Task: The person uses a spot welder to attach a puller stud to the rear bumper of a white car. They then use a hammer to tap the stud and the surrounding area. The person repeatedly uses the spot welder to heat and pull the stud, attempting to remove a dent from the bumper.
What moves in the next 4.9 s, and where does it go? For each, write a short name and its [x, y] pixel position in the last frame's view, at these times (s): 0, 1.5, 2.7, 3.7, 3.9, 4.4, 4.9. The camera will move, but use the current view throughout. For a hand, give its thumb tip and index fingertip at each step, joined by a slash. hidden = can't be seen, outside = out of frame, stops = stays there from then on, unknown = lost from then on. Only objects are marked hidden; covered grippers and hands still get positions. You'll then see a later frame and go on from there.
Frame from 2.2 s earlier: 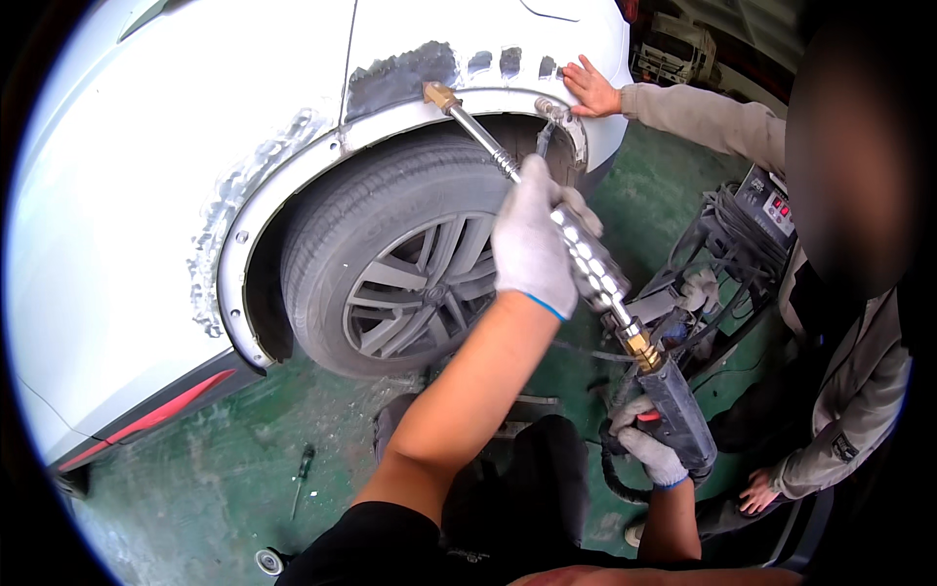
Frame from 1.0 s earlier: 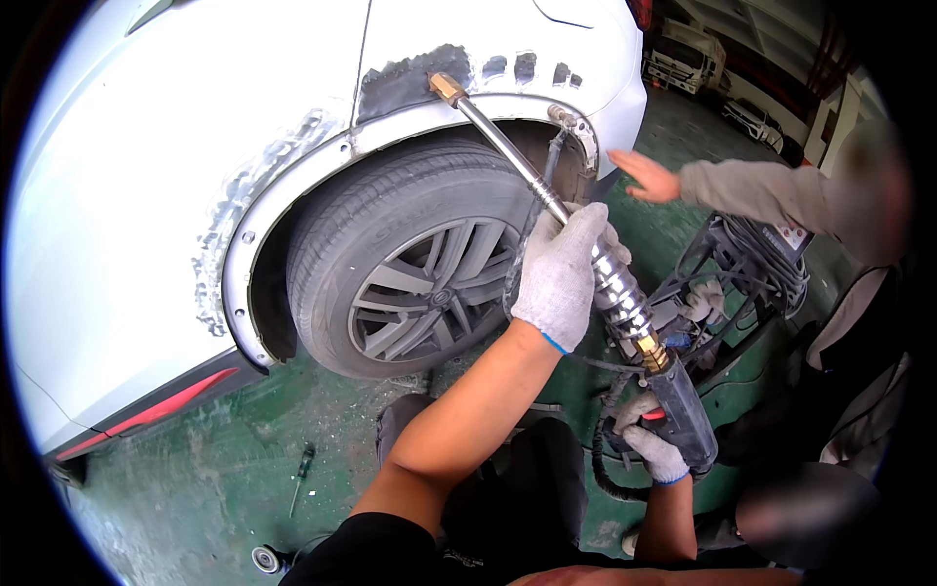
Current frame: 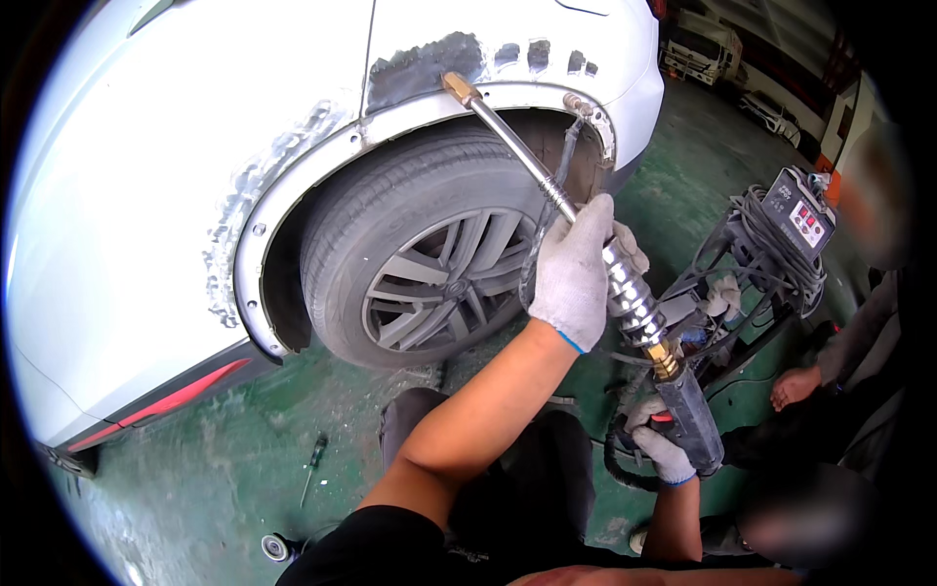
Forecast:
spot welder gun with chrome slide hammer: [618, 271] [613, 283] [627, 287] [638, 286] [628, 288] [612, 280] [601, 289]
left hand: [604, 197]/[611, 223] [602, 217]/[607, 241] [614, 209]/[615, 252] [629, 214]/[618, 236] [614, 218]/[614, 237] [596, 208]/[602, 227] [575, 202]/[586, 246]
right hand: [636, 435]/[638, 421] [630, 440]/[632, 423] [640, 454]/[645, 438] [659, 440]/[651, 412] [637, 446]/[636, 422] [631, 445]/[635, 423] [641, 427]/[650, 406]

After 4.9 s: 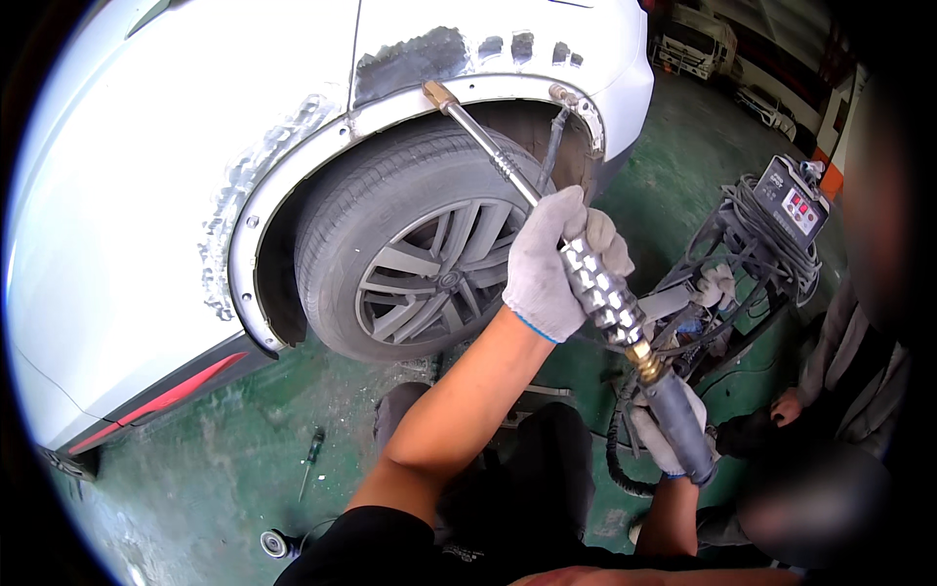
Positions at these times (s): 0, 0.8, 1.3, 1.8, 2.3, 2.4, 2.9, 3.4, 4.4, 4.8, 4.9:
spot welder gun with chrome slide hammer: [589, 272] [613, 265] [597, 255] [622, 275] [590, 261] [585, 258] [584, 263] [603, 250] [602, 242] [580, 250] [578, 251]
left hand: [557, 185]/[570, 227] [601, 204]/[593, 214] [564, 158]/[578, 192] [611, 202]/[600, 226] [564, 183]/[575, 204] [560, 178]/[574, 202] [552, 170]/[555, 210] [580, 176]/[592, 202] [580, 176]/[583, 189] [545, 177]/[552, 218] [543, 176]/[552, 216]
right hand: [634, 413]/[642, 392] [634, 427]/[635, 398] [630, 434]/[635, 401] [643, 425]/[637, 397] [620, 429]/[620, 405] [617, 430]/[621, 404] [629, 422]/[640, 401] [630, 429]/[630, 397] [638, 421]/[634, 409] [611, 416]/[617, 404] [612, 423]/[617, 410]

